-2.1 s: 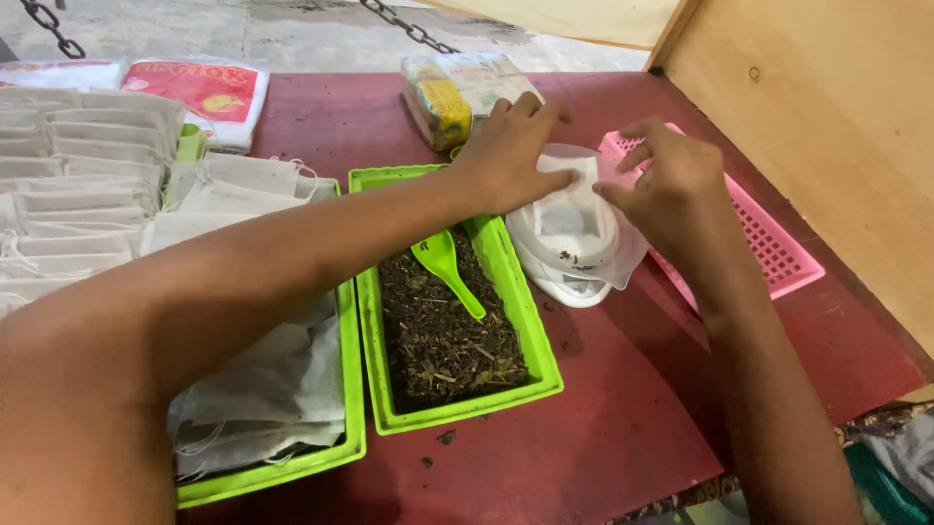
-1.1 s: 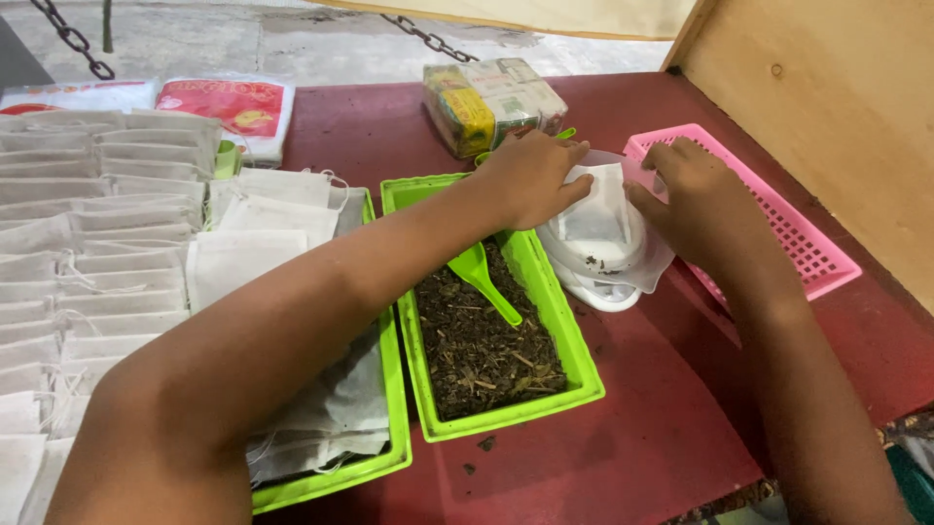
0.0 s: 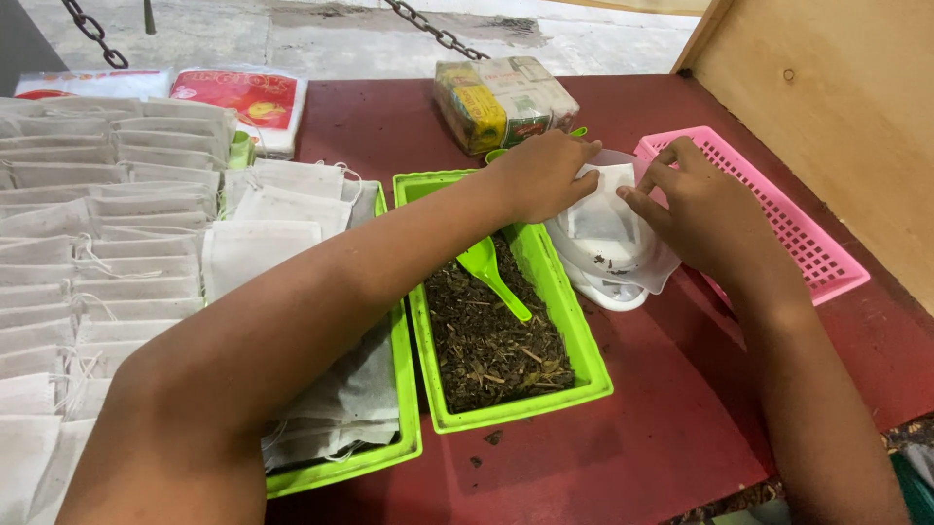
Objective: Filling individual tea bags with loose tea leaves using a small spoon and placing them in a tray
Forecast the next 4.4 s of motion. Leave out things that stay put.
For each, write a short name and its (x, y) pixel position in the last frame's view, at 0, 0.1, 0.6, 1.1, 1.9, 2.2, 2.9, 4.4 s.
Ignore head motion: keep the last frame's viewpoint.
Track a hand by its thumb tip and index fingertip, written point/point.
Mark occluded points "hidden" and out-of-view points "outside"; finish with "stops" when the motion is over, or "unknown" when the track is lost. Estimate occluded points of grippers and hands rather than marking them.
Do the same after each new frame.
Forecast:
white drawstring tea bag: (601, 206) (601, 206) (601, 206) (601, 206) (601, 206) (601, 206) (601, 206) (641, 125)
left hand: (601, 175)/(604, 140) (601, 177)/(602, 141) (600, 175)/(604, 141) (595, 173)/(604, 140) (596, 173)/(604, 140) (595, 173)/(604, 140) (596, 173)/(603, 142) (638, 107)/(615, 106)
right hand: (626, 198)/(647, 193) (625, 199)/(644, 194) (629, 200)/(647, 195) (629, 202)/(647, 197) (629, 203)/(645, 193) (629, 204)/(646, 195) (624, 208)/(643, 197) (678, 131)/(693, 124)

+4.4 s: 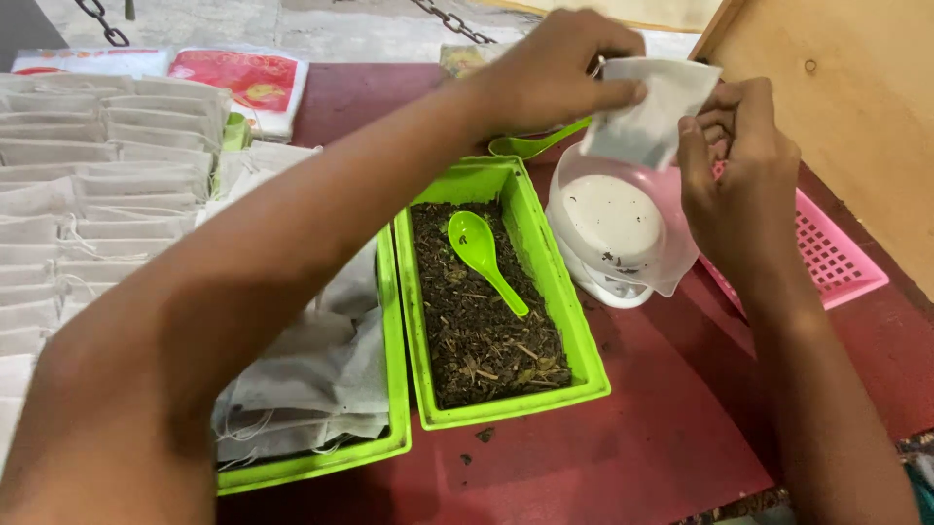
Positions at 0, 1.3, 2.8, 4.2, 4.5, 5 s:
white drawstring tea bag: (647, 112) (255, 265) stops
white drawstring tea bag: hidden hidden (751, 160) (680, 162) (603, 151) (533, 229)
left hand: (645, 94)/(620, 93) (290, 318)/(319, 224) (739, 158)/(736, 115) (670, 147)/(659, 93) (565, 130)/(549, 131) (512, 183)/(494, 194)
right hand: (686, 120)/(702, 113) (727, 121)/(731, 120) (813, 150)/(777, 143) (689, 139)/(726, 100) (629, 189)/(673, 99) (565, 231)/(590, 197)

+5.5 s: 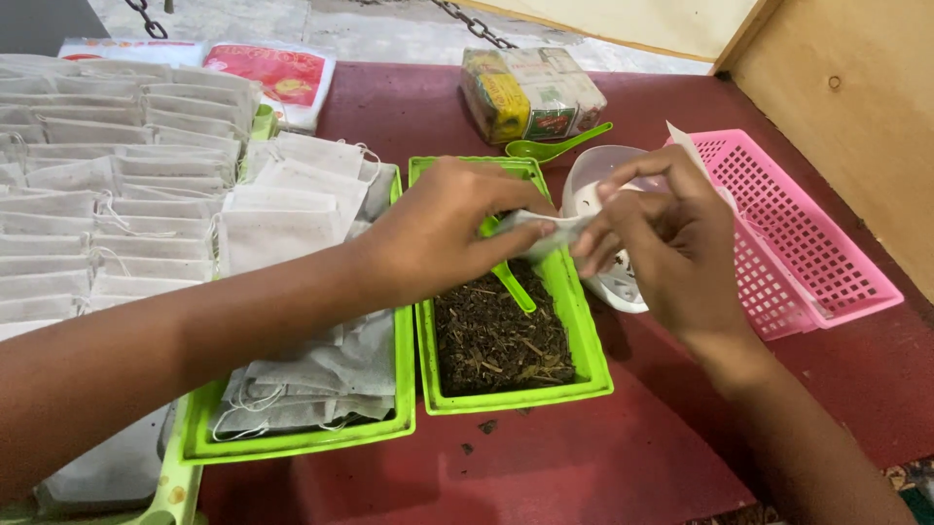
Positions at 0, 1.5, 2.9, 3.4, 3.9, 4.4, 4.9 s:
white drawstring tea bag: (543, 233) (535, 231) (506, 179) (511, 178) (511, 169) stops
green plastic spoon: (505, 274) (505, 274) (505, 274) (530, 219) (522, 212) (530, 259) (529, 289)
left hand: (547, 229)/(550, 226) (522, 271)/(582, 152) (503, 217)/(498, 142) (505, 215)/(500, 141) (498, 208)/(512, 120) (493, 204)/(502, 122) (494, 200)/(503, 122)
right hand: (600, 191)/(603, 192) (555, 236)/(544, 215) (518, 305)/(515, 276) (562, 227)/(550, 213) (576, 232)/(544, 220) (624, 216)/(576, 228) (573, 240)/(538, 242)

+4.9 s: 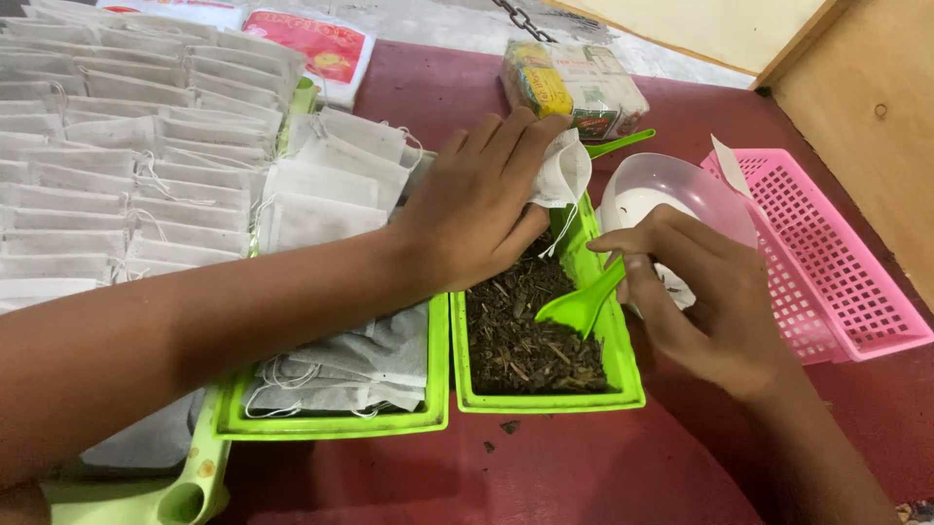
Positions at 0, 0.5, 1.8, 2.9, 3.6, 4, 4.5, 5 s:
white drawstring tea bag: (560, 171) (560, 171) (559, 229) (550, 197) (581, 231) (616, 211) (628, 220) (735, 165)
green plastic spoon: (587, 300) (573, 300) (661, 220) (687, 139) (629, 281) (570, 273) stops
left hand: (542, 202)/(565, 124) (540, 211)/(565, 122) (551, 263)/(578, 187) (563, 225)/(561, 167) (555, 194)/(577, 160) (573, 192)/(585, 170) (641, 192)/(636, 194) (698, 176)/(702, 132)
right hand: (631, 253)/(592, 252) (612, 255)/(578, 245) (776, 175)/(736, 154) (705, 185)/(744, 217) (589, 283)/(604, 252) (616, 241)/(610, 219) (679, 209)/(678, 212) (767, 163)/(764, 179)

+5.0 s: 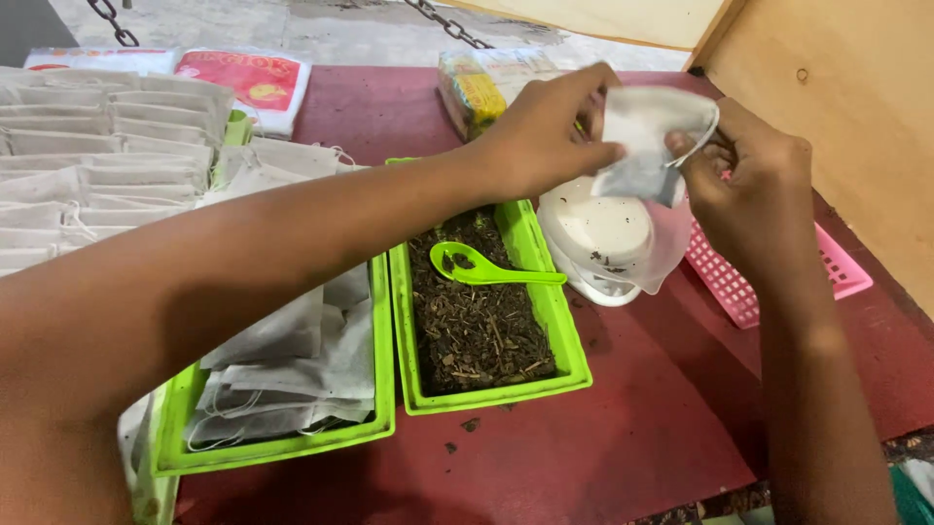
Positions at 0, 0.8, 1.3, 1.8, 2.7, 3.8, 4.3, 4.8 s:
white drawstring tea bag: (649, 143) (610, 195) (612, 198) (609, 212) stops
left hand: (620, 158)/(617, 116) (612, 208)/(616, 131) (594, 214)/(606, 139) (589, 215)/(587, 183) (588, 219)/(606, 184) stops
right hand: (679, 138)/(679, 153) (656, 165)/(666, 156) (679, 155)/(660, 136) (699, 187)/(661, 161) (642, 181)/(648, 168) (630, 198)/(635, 183) (627, 201)/(628, 166) (623, 204)/(633, 177)

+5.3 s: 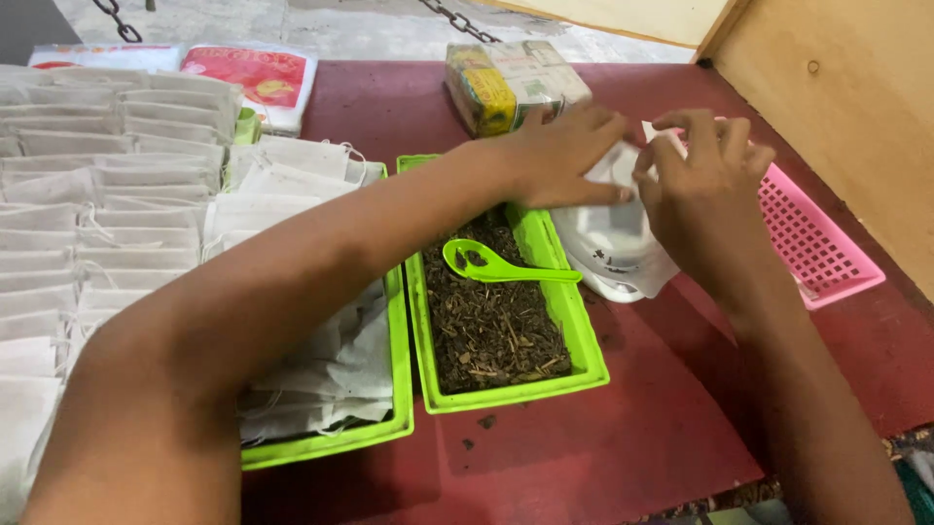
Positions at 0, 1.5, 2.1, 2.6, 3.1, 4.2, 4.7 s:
white drawstring tea bag: (616, 190) (277, 366) (287, 379) stops
white drawstring tea bag: (660, 136) (660, 136) (660, 136) (676, 154) (719, 124) (507, 216) (524, 191)
left hand: (634, 199)/(632, 141) (283, 431)/(303, 296) (358, 361)/(337, 307) (650, 138)/(671, 127) (699, 127)/(682, 118) (534, 277)/(496, 238) (515, 222)/(510, 229)
right hand: (646, 170)/(657, 153) (353, 441)/(328, 376) (732, 112)/(720, 107) (690, 187)/(688, 154) (757, 106)/(779, 67) (526, 207)/(561, 198) (533, 223)/(575, 193)

